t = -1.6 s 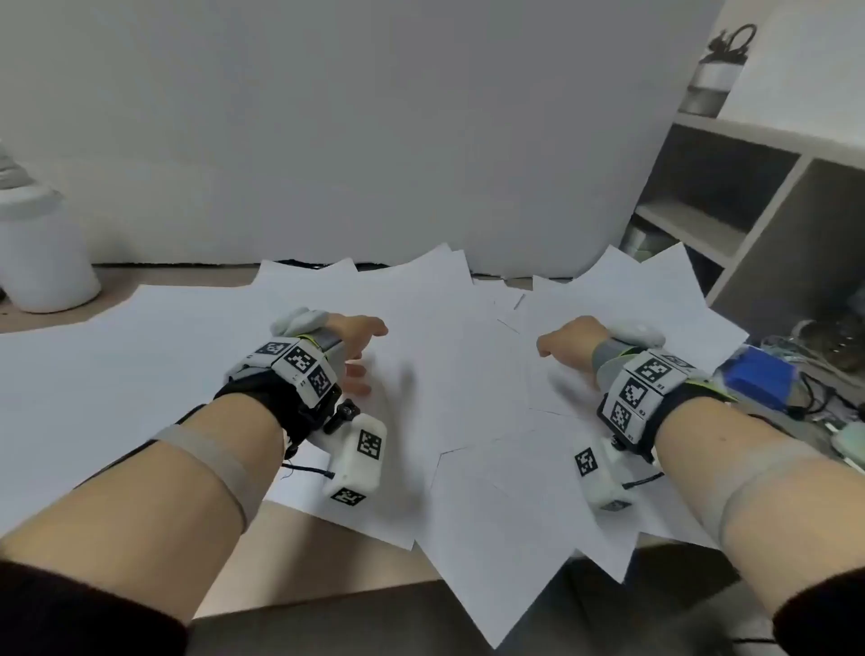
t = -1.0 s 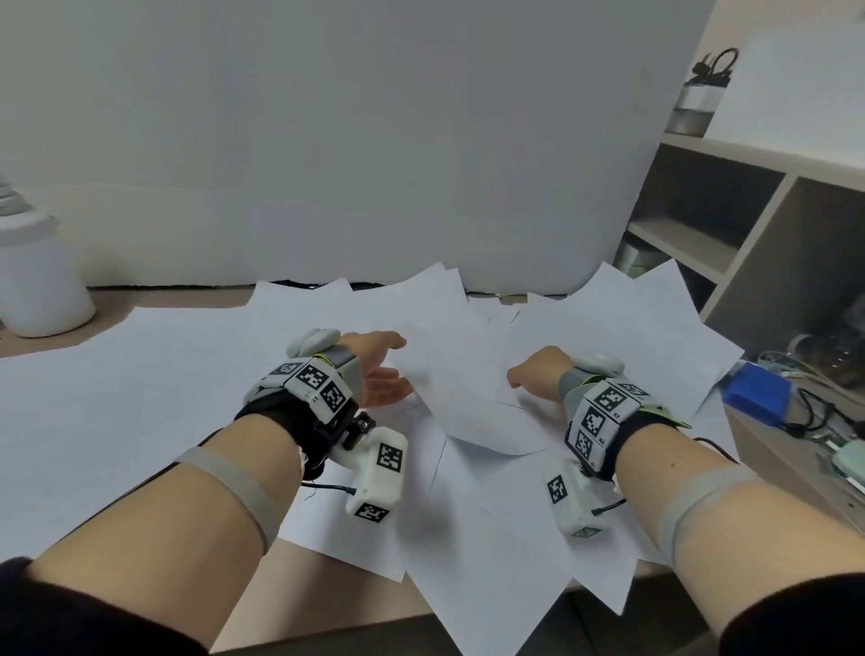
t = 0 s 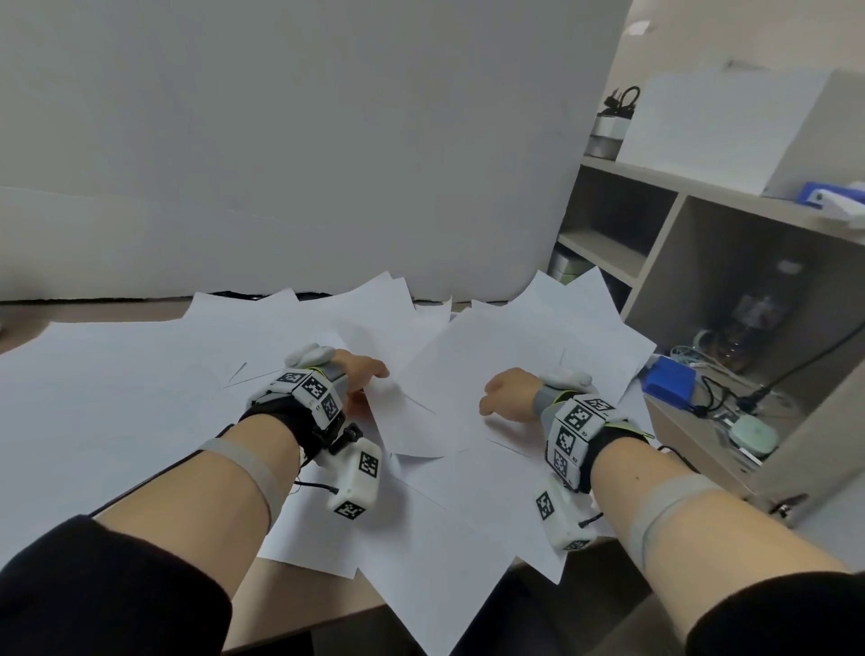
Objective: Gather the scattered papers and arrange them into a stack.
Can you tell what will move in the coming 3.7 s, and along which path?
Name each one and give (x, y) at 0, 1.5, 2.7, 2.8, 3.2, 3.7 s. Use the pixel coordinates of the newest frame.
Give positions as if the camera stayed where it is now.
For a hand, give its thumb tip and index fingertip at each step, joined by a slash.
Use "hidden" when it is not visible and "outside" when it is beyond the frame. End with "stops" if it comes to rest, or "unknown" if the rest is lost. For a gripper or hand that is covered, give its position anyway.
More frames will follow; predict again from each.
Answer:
stack of white paper sheets: (426, 376) (443, 378) (437, 355) (437, 353) (439, 310) (444, 341)
right hand: (486, 403)/(497, 397) (510, 415)/(515, 407) (544, 386)/(547, 379) (570, 381)/(574, 380) (606, 367)/(641, 356) (598, 359)/(606, 363)

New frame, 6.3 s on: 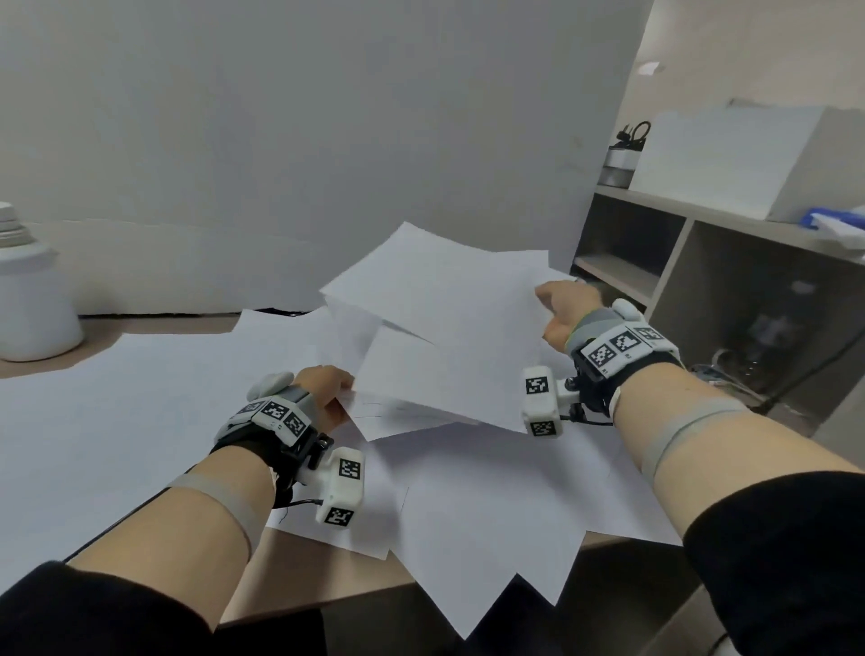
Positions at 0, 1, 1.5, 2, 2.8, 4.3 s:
stack of white paper sheets: (439, 338) (406, 382) (400, 368) (396, 373) (384, 320) (415, 379)
left hand: (355, 390)/(354, 385) (367, 407)/(363, 396) (355, 365)/(348, 379) (353, 355)/(357, 375) (328, 369)/(331, 345) (345, 391)/(349, 376)
right hand: (535, 285)/(543, 288) (486, 365)/(489, 362) (461, 362)/(464, 358) (446, 388)/(453, 380) (500, 358)/(502, 368) (528, 329)/(519, 324)

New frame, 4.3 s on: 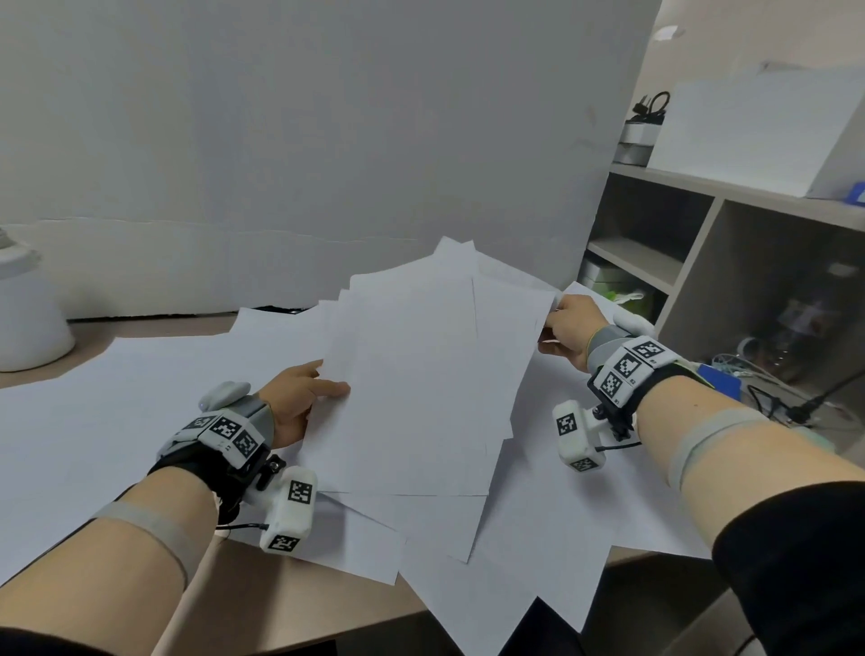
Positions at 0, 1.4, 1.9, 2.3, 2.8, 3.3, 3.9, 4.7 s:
stack of white paper sheets: (422, 381) (421, 379) (461, 408) (447, 409) (450, 410) (460, 408) (440, 411) (447, 384)
left hand: (347, 396)/(351, 380) (360, 383)/(361, 361) (382, 401)/(388, 380) (376, 400)/(387, 378) (376, 402)/(388, 382) (381, 400)/(390, 388) (372, 404)/(381, 386) (370, 387)/(377, 375)
right hand: (542, 324)/(533, 320) (606, 386)/(605, 390) (613, 419)/(638, 421) (588, 414)/(599, 416) (613, 387)/(618, 383) (631, 272)/(637, 293) (591, 200)/(576, 209) (523, 305)/(530, 311)

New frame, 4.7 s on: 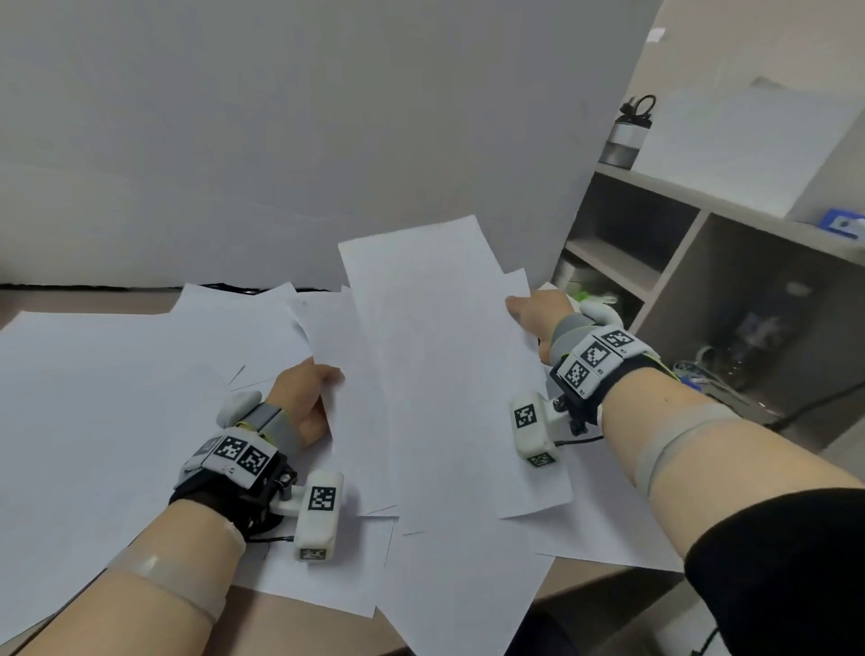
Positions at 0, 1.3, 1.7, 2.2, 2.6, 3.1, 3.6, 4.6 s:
stack of white paper sheets: (426, 385) (355, 429) (328, 325) (344, 222) (323, 252) (321, 294) (330, 283) (317, 204)
left hand: (340, 385)/(349, 372) (267, 382)/(270, 360) (249, 301)/(258, 261) (264, 207)/(268, 178) (256, 254)/(259, 231) (265, 250)/(226, 207) (253, 248)/(250, 217) (223, 261)/(209, 258)
right hand: (511, 305)/(517, 312) (424, 373)/(449, 368) (388, 284)/(394, 299) (424, 218)/(437, 208) (406, 246)/(425, 225) (380, 250)/(441, 227) (404, 252)/(405, 243) (385, 282)/(399, 277)

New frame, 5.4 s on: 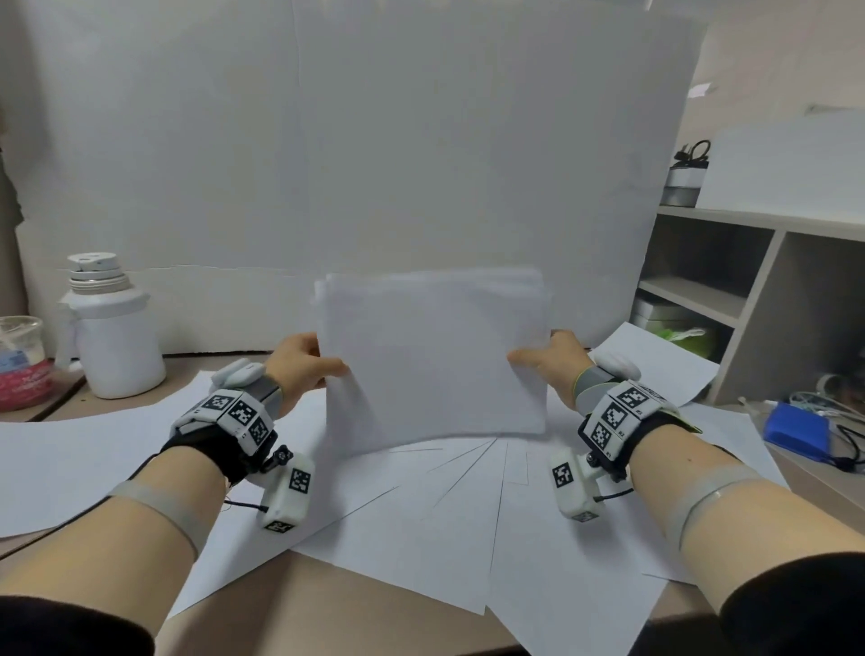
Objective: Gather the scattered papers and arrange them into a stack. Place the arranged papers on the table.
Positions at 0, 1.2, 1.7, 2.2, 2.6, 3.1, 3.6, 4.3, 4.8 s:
stack of white paper sheets: (432, 358) (437, 370) (436, 367) (441, 372) (439, 369) (458, 304) (485, 292) (468, 360) (512, 346)
left hand: (343, 377)/(352, 353) (365, 332)/(358, 298) (365, 344)/(359, 325) (369, 358)/(358, 343) (367, 364)/(371, 346) (375, 304)/(352, 291) (381, 321)/(414, 322) (458, 410)/(450, 392) (494, 393)/(490, 368)
right hand: (504, 356)/(512, 348) (533, 336)/(526, 297) (522, 360)/(518, 350) (524, 369)/(515, 356) (516, 368)/(512, 361) (543, 311)/(544, 317) (572, 330)/(577, 332) (575, 394)/(574, 403) (744, 472)/(789, 474)

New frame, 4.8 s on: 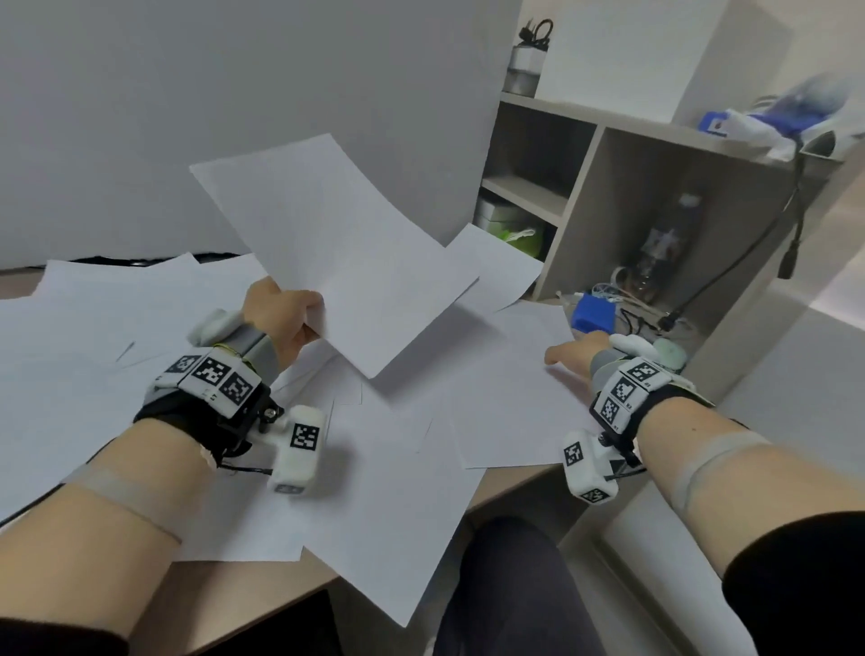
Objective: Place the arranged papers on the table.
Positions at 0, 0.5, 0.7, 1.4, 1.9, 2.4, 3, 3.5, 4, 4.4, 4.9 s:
stack of white paper sheets: (338, 250) (335, 268) (331, 270) (338, 276) (338, 284) (356, 319) (330, 299) (206, 271) (173, 302) (176, 304) (182, 337)
left hand: (319, 308)/(314, 278) (313, 319)/(306, 292) (312, 321)/(308, 293) (312, 324)/(307, 297) (311, 329)/(311, 304) (315, 347)/(316, 331) (272, 315)/(280, 299) (79, 322)/(99, 285) (70, 329)/(81, 311) (36, 289)/(65, 295) (40, 362)/(50, 354)
right hand: (553, 359)/(584, 355) (518, 381)/(571, 362) (524, 378)/(577, 358) (532, 373)/(572, 358) (547, 336)/(556, 332) (511, 173)/(518, 173) (414, 81)/(422, 77) (313, 227)/(325, 225) (270, 268)/(274, 269) (266, 265)/(270, 263) (251, 303)/(261, 287)

